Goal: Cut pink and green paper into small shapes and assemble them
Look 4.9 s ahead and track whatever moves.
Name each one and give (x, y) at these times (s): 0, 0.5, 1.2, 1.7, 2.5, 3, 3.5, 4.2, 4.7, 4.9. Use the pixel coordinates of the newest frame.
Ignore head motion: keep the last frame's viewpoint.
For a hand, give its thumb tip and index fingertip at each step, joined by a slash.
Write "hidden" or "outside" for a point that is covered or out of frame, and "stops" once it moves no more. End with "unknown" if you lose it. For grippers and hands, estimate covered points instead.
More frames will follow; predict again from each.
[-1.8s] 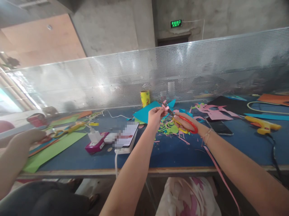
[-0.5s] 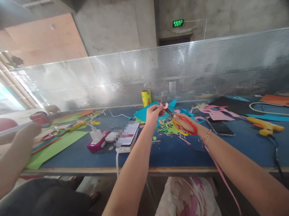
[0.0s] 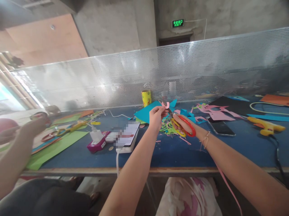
red and yellow handled scissors: (179, 121) (180, 120) (180, 120) (178, 120) (179, 120) (179, 120) (179, 121) (176, 122) (181, 114) (184, 110)
right hand: (172, 114)/(175, 125) (172, 117)/(177, 125) (172, 116)/(178, 124) (171, 116)/(176, 123) (172, 114)/(177, 127) (172, 116)/(178, 125) (172, 116)/(176, 125) (168, 116)/(173, 126) (176, 110)/(179, 116) (176, 111)/(183, 110)

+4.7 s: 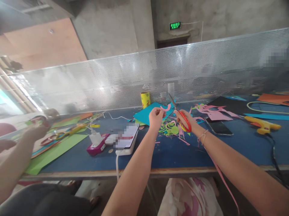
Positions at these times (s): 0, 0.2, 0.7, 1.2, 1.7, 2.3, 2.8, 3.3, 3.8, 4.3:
red and yellow handled scissors: (179, 115) (183, 111) (182, 111) (180, 113) (185, 109) (187, 108) (179, 117) (176, 120) stops
small curved pink paper piece: (168, 109) (169, 111) (172, 114) (171, 113) (174, 112) (175, 110) (159, 103) (160, 103) stops
left hand: (162, 111)/(163, 112) (164, 112)/(164, 113) (170, 115)/(167, 115) (169, 114)/(168, 113) (175, 116)/(173, 115) (175, 116)/(172, 115) (161, 108)/(158, 109) (164, 108)/(162, 109) stops
right hand: (174, 111)/(177, 116) (174, 112)/(181, 110) (174, 113)/(180, 110) (172, 115)/(178, 112) (176, 112)/(182, 108) (178, 109)/(185, 107) (172, 115)/(177, 116) (169, 121)/(172, 120) (169, 121)/(174, 121) (169, 122)/(175, 122)

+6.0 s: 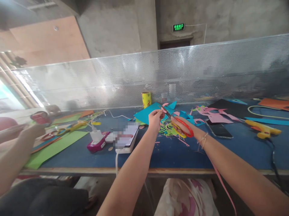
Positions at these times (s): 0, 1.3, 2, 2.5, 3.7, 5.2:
red and yellow handled scissors: (177, 122) hidden (178, 123) hidden (185, 128) (186, 132)
small curved pink paper piece: (164, 107) (165, 109) (165, 107) (166, 107) (167, 115) (172, 116)
left hand: (164, 110)/(163, 112) (166, 112)/(166, 114) (166, 110)/(166, 112) (168, 111)/(166, 113) (171, 118)/(163, 116) (172, 117)/(171, 120)

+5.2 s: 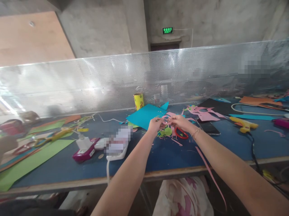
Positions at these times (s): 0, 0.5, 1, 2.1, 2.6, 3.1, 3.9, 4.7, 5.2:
red and yellow handled scissors: (179, 131) (179, 131) (179, 131) (182, 130) (180, 121) (177, 122) (170, 124) stops
small curved pink paper piece: (165, 117) (165, 117) (167, 116) (158, 114) (158, 115) (153, 113) stops
left hand: (165, 118)/(164, 121) (167, 120)/(165, 121) (172, 123)/(170, 117) (158, 114)/(158, 115) (159, 113)/(157, 117) (152, 111)/(151, 114) (155, 111)/(153, 114) stops
right hand: (168, 120)/(167, 122) (168, 119)/(167, 121) (169, 120)/(168, 118) (182, 132)/(183, 128) (178, 121)/(178, 119) unknown

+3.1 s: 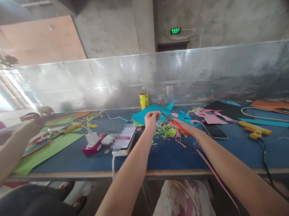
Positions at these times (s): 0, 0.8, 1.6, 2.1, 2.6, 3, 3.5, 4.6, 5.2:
red and yellow handled scissors: (182, 123) (175, 125) (174, 124) (175, 125) (174, 124) (173, 123) (173, 123) (173, 122) (176, 123)
small curved pink paper piece: (158, 113) (160, 114) (159, 113) (159, 113) (159, 112) (159, 111) (157, 110) (153, 109) (157, 110)
left hand: (157, 110)/(156, 114) (160, 111)/(158, 114) (158, 111)/(158, 113) (159, 111)/(158, 113) (159, 111)/(158, 112) (157, 112)/(156, 110) (156, 110)/(153, 110) (154, 110)/(152, 107) (156, 112)/(154, 110)

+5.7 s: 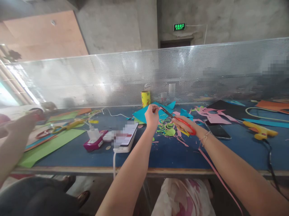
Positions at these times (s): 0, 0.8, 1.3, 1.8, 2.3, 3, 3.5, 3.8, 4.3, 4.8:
red and yellow handled scissors: (178, 121) (178, 122) (178, 122) (180, 121) (180, 121) (180, 122) (179, 122) (179, 122) (184, 125) (192, 129)
small curved pink paper piece: (159, 109) (157, 106) (158, 107) (162, 108) (162, 108) (162, 108) (160, 108) (157, 107) (160, 110) (172, 115)
left hand: (158, 109)/(158, 108) (153, 108)/(152, 107) (156, 109)/(154, 107) (160, 110)/(158, 108) (161, 110)/(159, 108) (159, 109)/(158, 108) (158, 108)/(156, 108) (153, 108)/(153, 107) (155, 112)/(156, 110) (171, 117)/(172, 116)
right hand: (172, 120)/(173, 124) (173, 119)/(172, 124) (174, 118)/(172, 123) (175, 116)/(173, 123) (175, 117)/(172, 123) (174, 118)/(172, 123) (174, 119)/(173, 124) (174, 120)/(174, 125) (180, 124)/(181, 122) (172, 117)/(174, 119)

